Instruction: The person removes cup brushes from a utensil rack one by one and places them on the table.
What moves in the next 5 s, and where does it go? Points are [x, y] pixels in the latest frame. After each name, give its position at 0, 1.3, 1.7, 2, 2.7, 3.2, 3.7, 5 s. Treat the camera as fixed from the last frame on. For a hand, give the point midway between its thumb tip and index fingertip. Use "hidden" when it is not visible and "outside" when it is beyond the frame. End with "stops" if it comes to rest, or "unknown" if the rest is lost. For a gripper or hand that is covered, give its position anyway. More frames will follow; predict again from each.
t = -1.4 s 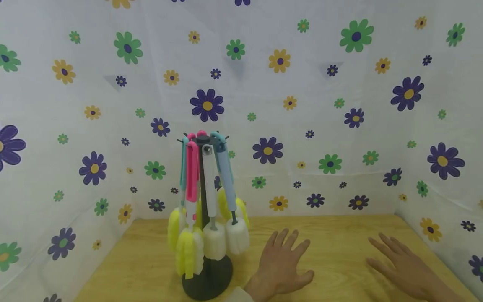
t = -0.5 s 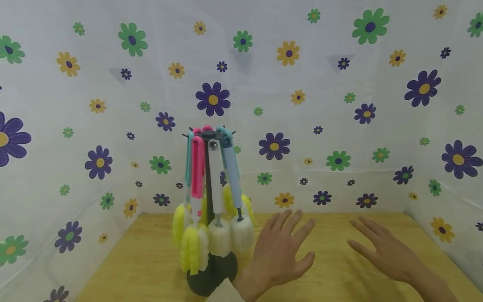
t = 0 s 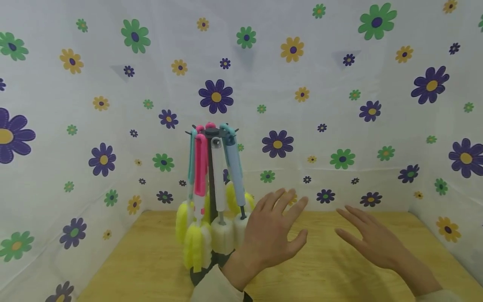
blue-handled cup brush with white sponge: [239, 191] [239, 191] [239, 191] [239, 191] [239, 191] [239, 191] [214, 190] [251, 190]
black rotating utensil rack: [214, 214] [214, 214] [214, 214] [211, 214] [206, 214] stops
left hand: [295, 210] [237, 145] [225, 133] [221, 138] [197, 136] [194, 136] stops
right hand: [324, 216] [274, 197] [259, 189] [252, 187] [234, 184] [216, 183] [210, 187] [243, 188]

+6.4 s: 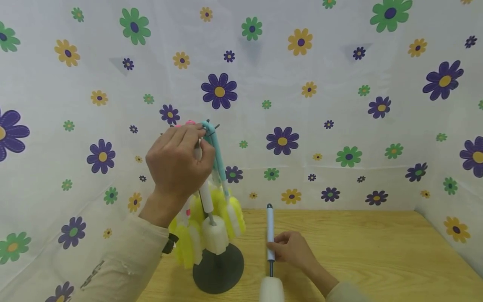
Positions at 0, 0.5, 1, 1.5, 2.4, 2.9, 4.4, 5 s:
blue-handled cup brush with white sponge: [271, 255] [268, 262] [266, 267] [265, 270] [266, 270] [268, 267] stops
right hand: [261, 238] [258, 247] [256, 252] [256, 254] [257, 254] [263, 248] [254, 194] [238, 184]

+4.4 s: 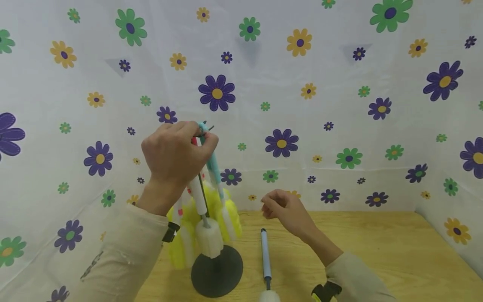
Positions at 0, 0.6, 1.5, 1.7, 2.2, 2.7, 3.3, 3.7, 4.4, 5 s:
teal-handled cup brush with yellow sponge: [218, 183] [218, 183] [216, 194] [220, 193] [228, 190] [260, 183] [295, 189] [309, 212] [309, 255] [301, 267]
left hand: [196, 138] [196, 134] [195, 139] [200, 138] [199, 138] [204, 134] [204, 133] [205, 133] [205, 131] [206, 129]
right hand: [254, 199] [238, 189] [211, 184] [211, 182] [220, 175] [252, 169] [284, 173] [297, 192] [294, 226] [287, 241]

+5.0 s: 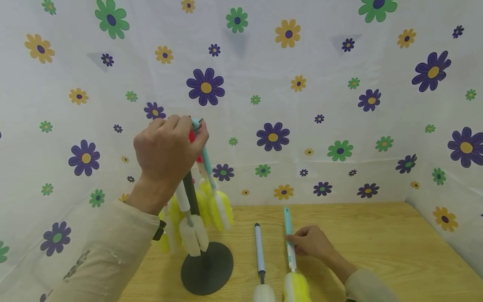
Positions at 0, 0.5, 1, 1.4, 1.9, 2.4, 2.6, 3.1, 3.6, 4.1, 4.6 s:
teal-handled cup brush with yellow sponge: [211, 175] [211, 175] [211, 175] [211, 175] [211, 175] [211, 175] [211, 175] [211, 175] [211, 175] [205, 184] [201, 186]
left hand: [193, 125] [191, 126] [191, 126] [190, 127] [189, 131] [188, 133] [187, 133] [187, 131] [182, 133] [175, 129] [171, 131]
right hand: [279, 234] [276, 241] [274, 243] [274, 244] [276, 237] [268, 206] [261, 194] [241, 180] [220, 169] [200, 175] [193, 177]

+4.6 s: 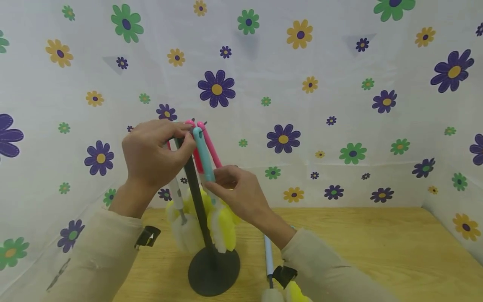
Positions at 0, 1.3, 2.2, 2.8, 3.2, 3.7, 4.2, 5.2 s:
teal-handled cup brush with yellow sponge: [212, 188] [284, 182] [330, 233] [329, 261] [326, 266] [322, 269] stops
left hand: [183, 133] [194, 129] [194, 125] [192, 129] stops
right hand: [204, 178] [271, 170] [310, 207] [312, 238] [310, 244] [307, 248] [307, 249] [301, 208]

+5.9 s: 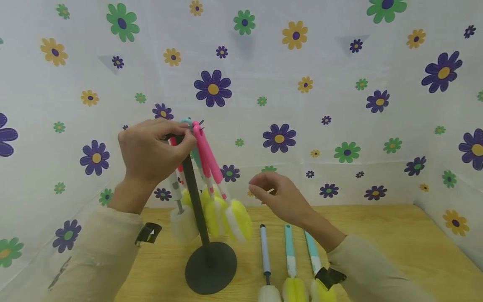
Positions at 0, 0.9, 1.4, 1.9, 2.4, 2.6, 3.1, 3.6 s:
pink-handled cup brush with yellow sponge: [220, 183] [218, 185] [217, 186] [228, 183] [253, 181] [259, 182] [302, 182] [342, 193]
left hand: [182, 129] [179, 129] [179, 129] [184, 137] [192, 130] [190, 127] [192, 127] [189, 132]
right hand: [243, 185] [209, 175] [207, 176] [218, 172] [242, 171] [249, 172] [290, 169] [326, 178]

